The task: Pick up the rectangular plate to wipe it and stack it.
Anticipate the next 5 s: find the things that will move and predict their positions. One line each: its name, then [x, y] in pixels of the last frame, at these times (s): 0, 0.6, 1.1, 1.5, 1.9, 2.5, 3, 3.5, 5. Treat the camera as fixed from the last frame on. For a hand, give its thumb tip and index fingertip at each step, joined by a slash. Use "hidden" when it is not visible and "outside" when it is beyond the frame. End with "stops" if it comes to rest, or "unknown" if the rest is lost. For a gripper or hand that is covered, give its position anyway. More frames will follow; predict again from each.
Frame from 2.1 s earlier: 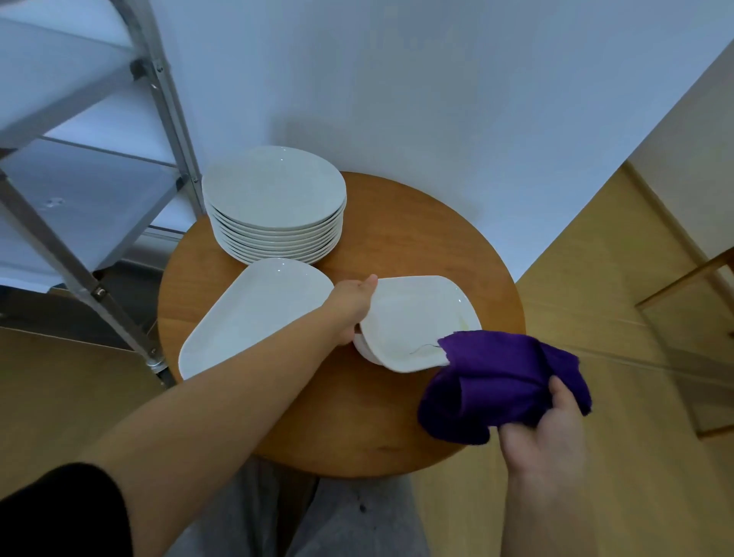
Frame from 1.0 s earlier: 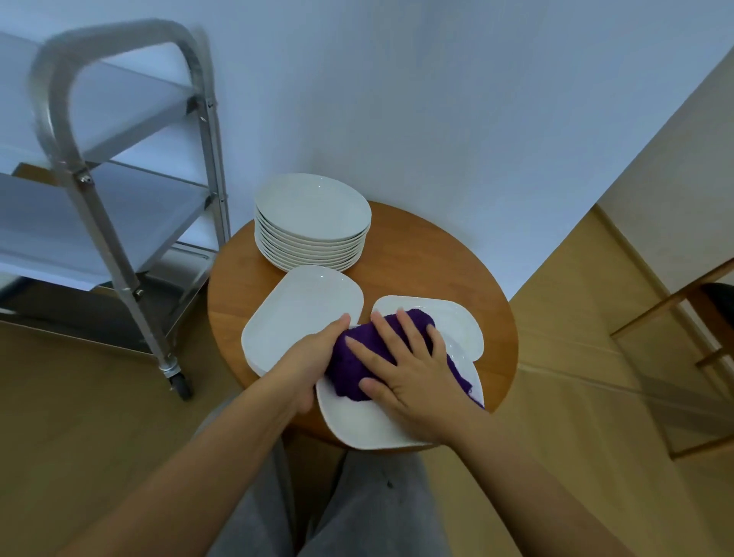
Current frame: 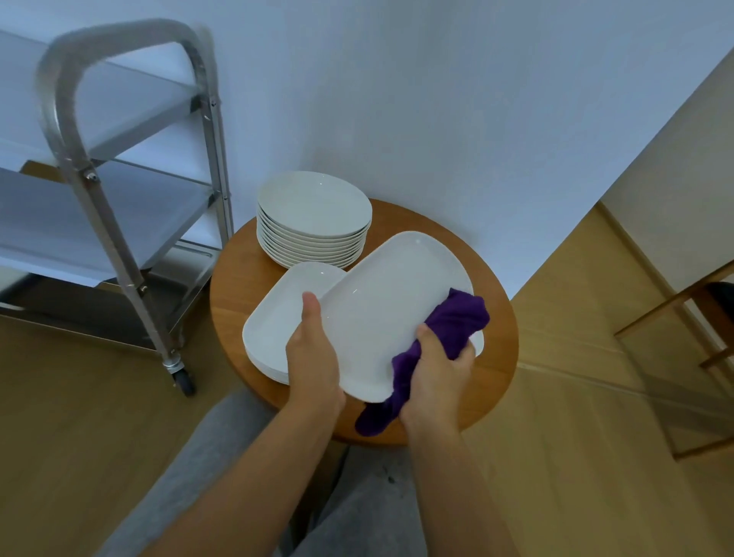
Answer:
purple cloth: [436, 339] [416, 285] [368, 350] [389, 354] [382, 342] [346, 399] [443, 389] [396, 298] [393, 306]
white rectangular plate: [390, 312] [372, 378] [346, 300] [365, 315] [353, 361] [320, 327] [358, 324] [371, 367] [368, 340]
left hand: [317, 293]/[329, 307] [350, 309]/[355, 313] [309, 283]/[325, 286] [323, 302]/[345, 311] [326, 321]/[342, 311] [282, 301]/[298, 307] [288, 274]/[307, 277] [344, 270]/[367, 300] [353, 297]/[357, 310]
right hand: [421, 323]/[452, 320] [376, 320]/[367, 265] [330, 377]/[338, 334] [309, 360]/[332, 294] [324, 320]/[341, 287] [323, 423]/[338, 388] [427, 339]/[420, 311] [375, 291]/[370, 271] [397, 270]/[379, 278]

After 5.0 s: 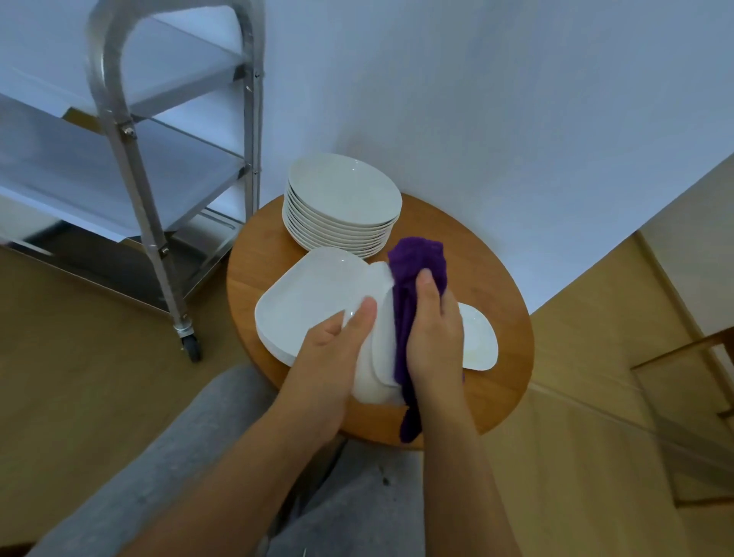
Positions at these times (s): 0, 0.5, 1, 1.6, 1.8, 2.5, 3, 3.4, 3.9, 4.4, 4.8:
purple cloth: [413, 304] [423, 350] [433, 396] [385, 382] [397, 389] [419, 372] [452, 408] [440, 411] [457, 398] [478, 348] [388, 317]
white rectangular plate: [381, 335] [393, 317] [404, 302] [344, 296] [317, 296] [309, 295] stops
white rectangular plate: [475, 338] [475, 338] [475, 338] [475, 338] [475, 338] [475, 338] [467, 319] [474, 329] [456, 341] [409, 333] [428, 371]

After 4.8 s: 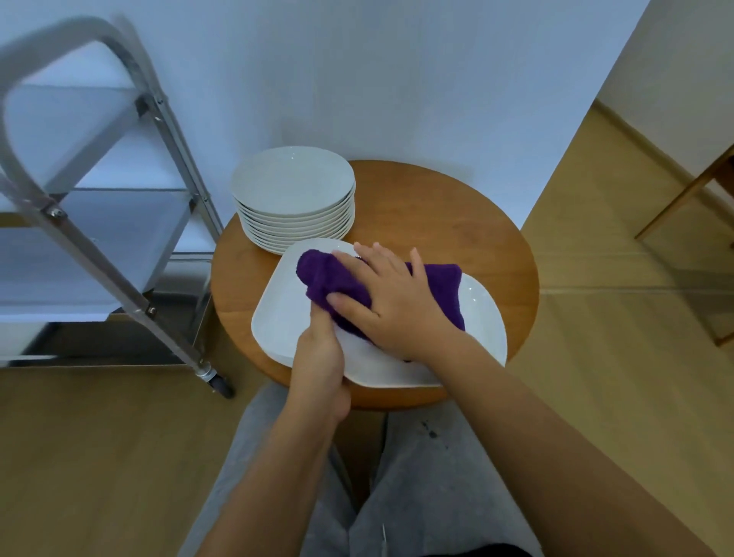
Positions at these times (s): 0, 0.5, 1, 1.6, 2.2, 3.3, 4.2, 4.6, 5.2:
purple cloth: [378, 289] [448, 301] [439, 313] [412, 308] [432, 307] [474, 320] [382, 290] [423, 291] [421, 278]
white rectangular plate: [419, 333] [375, 309] [394, 292] [398, 267] [406, 276] [377, 255] [352, 331] [351, 265] [376, 262]
left hand: [318, 290]/[339, 294] [293, 283]/[303, 282] [318, 297]/[335, 296] [351, 257]/[367, 258] [351, 279]/[370, 276] [280, 229]/[265, 221] [328, 236]/[363, 275] [274, 219]/[304, 226] [331, 250]/[348, 241]
right hand: [329, 286]/[333, 245] [413, 271]/[429, 252] [421, 294]/[466, 291] [393, 296]/[440, 260] [353, 269]/[372, 227] [467, 265]/[459, 245] [350, 245]/[342, 251] [422, 251]/[421, 249] [401, 265]/[413, 236]

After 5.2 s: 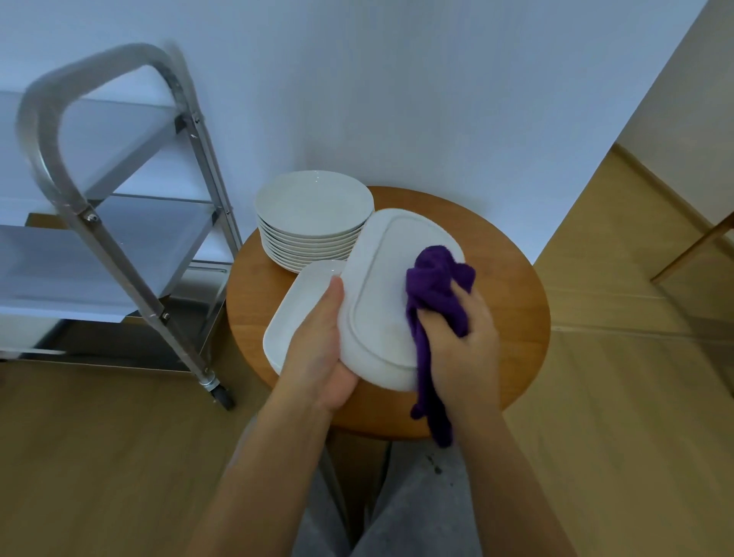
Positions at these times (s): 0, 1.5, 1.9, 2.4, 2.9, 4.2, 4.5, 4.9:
purple cloth: [434, 310] [458, 351] [361, 309] [437, 334] [438, 349] [432, 321] stops
white rectangular plate: [396, 296] [358, 320] [386, 319] [309, 309] [324, 315] hidden hidden hidden
stack of white rectangular plates: [300, 317] [300, 317] [300, 317] [300, 317] [300, 317] [321, 276] [326, 260] [330, 251]
left hand: [348, 275]/[365, 267] [295, 310]/[307, 304] [324, 316]/[347, 314] [262, 316]/[258, 307] [305, 346]/[300, 362] [283, 336]/[284, 352] [286, 293]/[289, 314] [274, 269]/[282, 289]
right hand: [415, 296]/[429, 268] [469, 289]/[462, 308] [352, 322]/[367, 281] [432, 308]/[428, 286] [398, 305]/[421, 291] [351, 277]/[360, 278] [392, 286]/[382, 305] [415, 290]/[395, 308]

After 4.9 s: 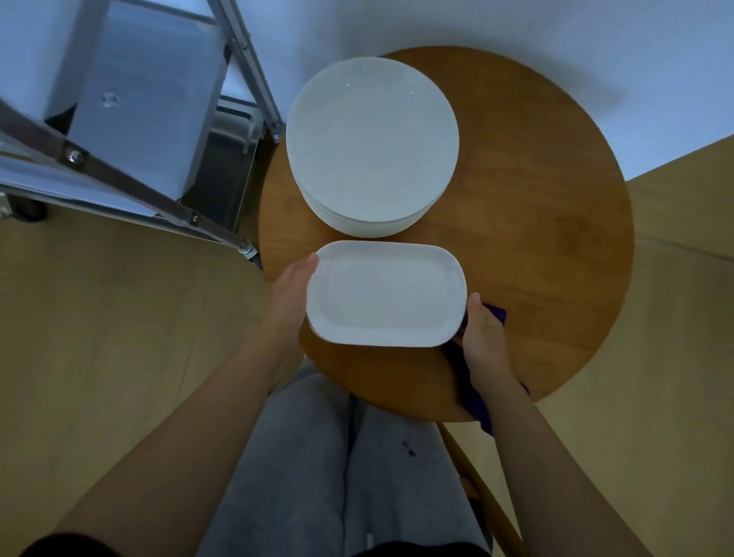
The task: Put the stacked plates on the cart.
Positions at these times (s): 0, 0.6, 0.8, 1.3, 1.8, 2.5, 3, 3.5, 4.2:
stack of white rectangular plates: [385, 294] [397, 282] [398, 285] [243, 282] hidden hidden outside outside outside
left hand: [313, 248]/[321, 256] [308, 255]/[328, 264] [299, 260]/[322, 268] [185, 242]/[214, 258] outside outside outside outside outside
right hand: [474, 292]/[445, 304] [433, 277]/[435, 271] [446, 273]/[438, 268] [405, 235]/[382, 237] outside outside outside outside outside

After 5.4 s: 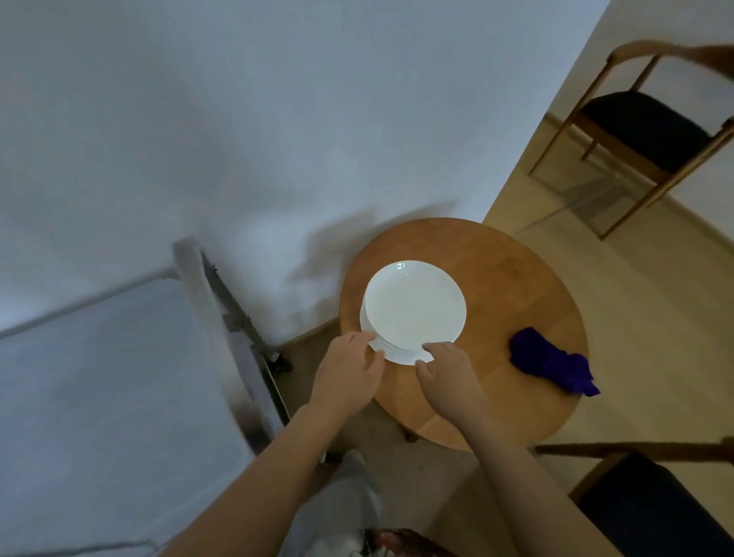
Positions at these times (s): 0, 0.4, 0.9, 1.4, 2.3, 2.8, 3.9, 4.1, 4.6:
stack of white round plates: [413, 310] [413, 310] [411, 316] [410, 315] [427, 337] [242, 463] [57, 412] [71, 409] [72, 415]
left hand: [382, 343]/[374, 325] [390, 310]/[367, 305] [384, 312]/[368, 317] [380, 328]/[376, 321] [371, 358]/[366, 347] [67, 542]/[88, 548] outside outside outside
right hand: [418, 354]/[423, 335] [450, 306]/[455, 298] [434, 274]/[424, 283] [439, 277]/[424, 283] [464, 282]/[443, 297] [297, 350]/[267, 373] [92, 337]/[72, 349] [104, 341]/[83, 352] [104, 347]/[95, 356]

